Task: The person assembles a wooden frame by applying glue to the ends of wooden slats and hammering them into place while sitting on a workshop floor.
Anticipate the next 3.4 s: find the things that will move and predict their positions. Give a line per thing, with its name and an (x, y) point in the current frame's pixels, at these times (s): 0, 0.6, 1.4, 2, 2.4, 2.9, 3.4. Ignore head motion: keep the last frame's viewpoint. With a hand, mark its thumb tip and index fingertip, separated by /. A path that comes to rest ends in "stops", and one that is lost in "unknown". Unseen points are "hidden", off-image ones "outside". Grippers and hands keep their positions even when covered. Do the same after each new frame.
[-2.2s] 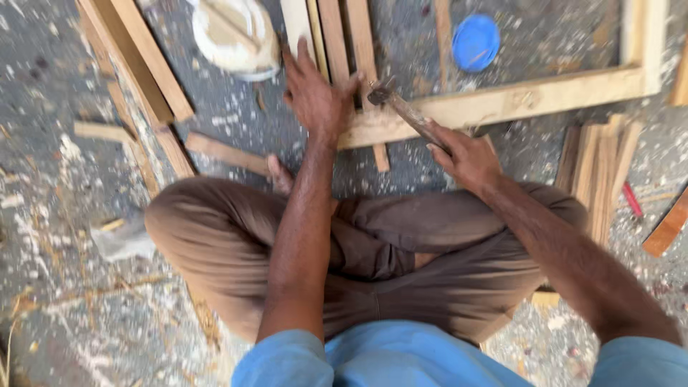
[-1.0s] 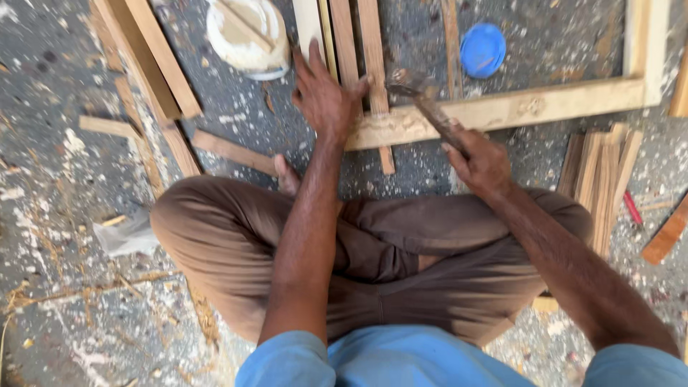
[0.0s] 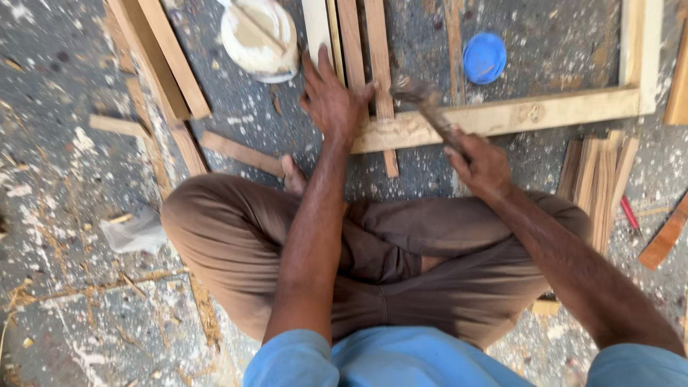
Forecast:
wooden-handled hammer: (436, 119) (432, 117) (427, 121) (491, 94) (455, 101) (453, 115) (450, 121)
left hand: (374, 84)/(316, 43) (375, 78)/(314, 35) (375, 82)/(315, 42) (340, 70)/(323, 59) (354, 129)/(343, 120) (330, 116)/(307, 118) (333, 120)/(305, 116)
right hand: (447, 150)/(453, 123) (446, 145)/(450, 118) (443, 158)/(443, 137) (485, 116)/(515, 88) (458, 123)/(475, 90) (441, 141)/(449, 127) (374, 174)/(394, 158)

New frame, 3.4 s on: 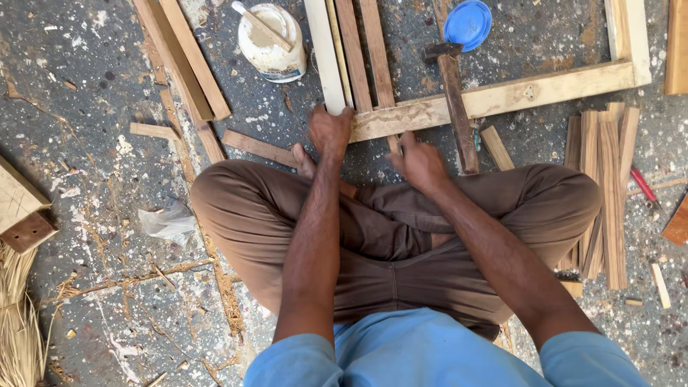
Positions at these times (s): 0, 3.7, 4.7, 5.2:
wooden-handled hammer: (455, 102) (394, 12) (459, 103) (511, 82)
right hand: (389, 158)/(407, 142) outside (451, 107)/(457, 81) (498, 79)/(520, 63)

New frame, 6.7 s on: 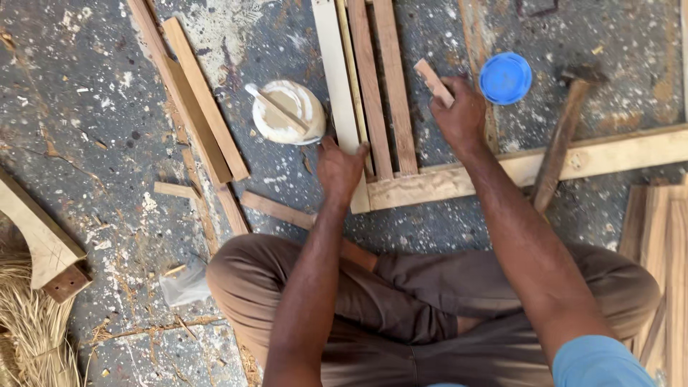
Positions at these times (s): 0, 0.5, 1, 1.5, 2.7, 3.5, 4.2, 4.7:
wooden-handled hammer: (562, 134) (562, 134) (562, 134) (562, 134) (562, 134) (562, 134) (569, 120) (574, 118)
short reddish wooden block: (435, 84) (402, 24) (401, 14) (403, 20) (397, 15) stops
left hand: (366, 146)/(328, 136) (355, 145)/(329, 139) (358, 138)/(328, 134) (357, 140)/(332, 137) (365, 150)/(359, 150) (517, 153)/(521, 132) outside outside
right hand: (435, 97)/(445, 76) (406, 43)/(411, 25) (381, 14)/outside (395, 23)/(397, 1) (574, 203)/(578, 196) (527, 142)/(540, 118) (550, 122)/(579, 97) (555, 124)/(600, 93)

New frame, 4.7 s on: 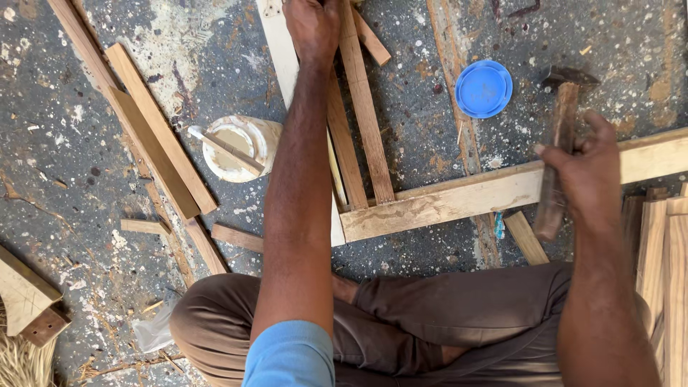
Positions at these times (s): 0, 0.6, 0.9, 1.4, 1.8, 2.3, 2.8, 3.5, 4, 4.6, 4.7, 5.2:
wooden-handled hammer: (560, 145) (552, 106) (427, 35) (393, 18) (388, 16) (401, 8) (394, 1) (377, 17) (384, 13) (381, 10) (387, 18) (380, 13)
left hand: outside outside outside outside outside (359, 19)/(335, 4) (362, 27)/(344, 16) (361, 26)/(345, 14) (361, 27)/(345, 15) (361, 30)/(345, 15) (362, 33)/(346, 18) (364, 25)/(341, 9)
right hand: (540, 152)/(587, 118) (526, 136)/(563, 97) (432, 74)/(449, 30) (398, 41)/(399, 6) (398, 45)/(399, 8) (397, 22)/outside (396, 37)/(395, 5) (391, 46)/(395, 9) (391, 42)/(392, 6) (394, 44)/(396, 10) (388, 40)/(393, 5) (398, 47)/(395, 12)

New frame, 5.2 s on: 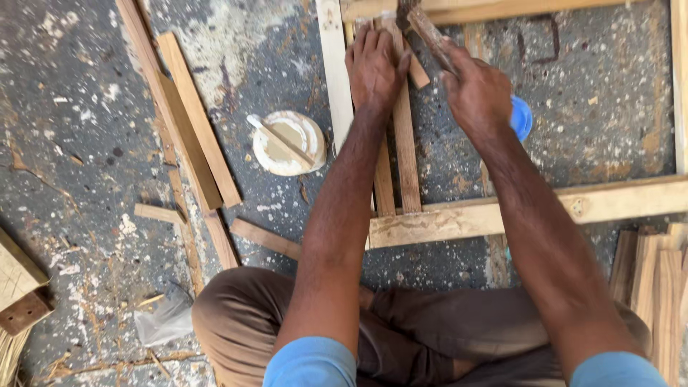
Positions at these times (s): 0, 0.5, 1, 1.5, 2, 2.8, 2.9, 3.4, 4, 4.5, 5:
wooden-handled hammer: (434, 43) (437, 48) (513, 181) (452, 47) (428, 49) (542, 161) (546, 168) (579, 170) (566, 174) (569, 170) (572, 174)
left hand: (410, 53)/(390, 35) (407, 59)/(389, 43) (402, 42)/(383, 33) (396, 55)/(380, 48) (400, 56)/(383, 43) (505, 195)/(505, 188) (539, 229)/(539, 223) (540, 233)/(544, 232) (549, 237)/(552, 231) (554, 235)/(558, 233) (527, 231)/(535, 227)
right hand: (445, 75)/(448, 44) (441, 75)/(443, 45) (508, 199)/(523, 169) (450, 70)/(463, 34) (436, 70)/(438, 38) (526, 224)/(554, 183) (530, 231)/(560, 188) (549, 231)/(583, 185) (541, 224)/(574, 181) (542, 221)/(575, 178) (553, 213)/(580, 174)

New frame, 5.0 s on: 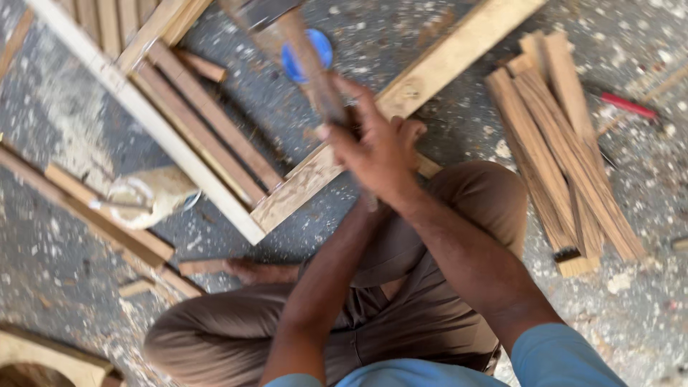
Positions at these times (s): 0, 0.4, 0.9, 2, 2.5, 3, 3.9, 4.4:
wooden-handled hammer: (320, 86) (335, 96) (330, 107) (207, 77) (176, 55) (180, 54) (171, 53) (173, 52)
left hand: (414, 135)/(418, 127) (227, 110)/(228, 115) (157, 52)/(148, 52) (161, 53)/(160, 54) (163, 50)/(160, 51) (164, 52)/(159, 55) (194, 73)/(180, 66) (192, 76)/(181, 68)
right hand: (325, 131)/(338, 78) (329, 123)/(343, 71) (328, 136)/(340, 90) (239, 108)/(220, 72) (207, 70)/(178, 48) (208, 67)/(181, 44) (199, 64)/(174, 44) (198, 68)/(166, 49)

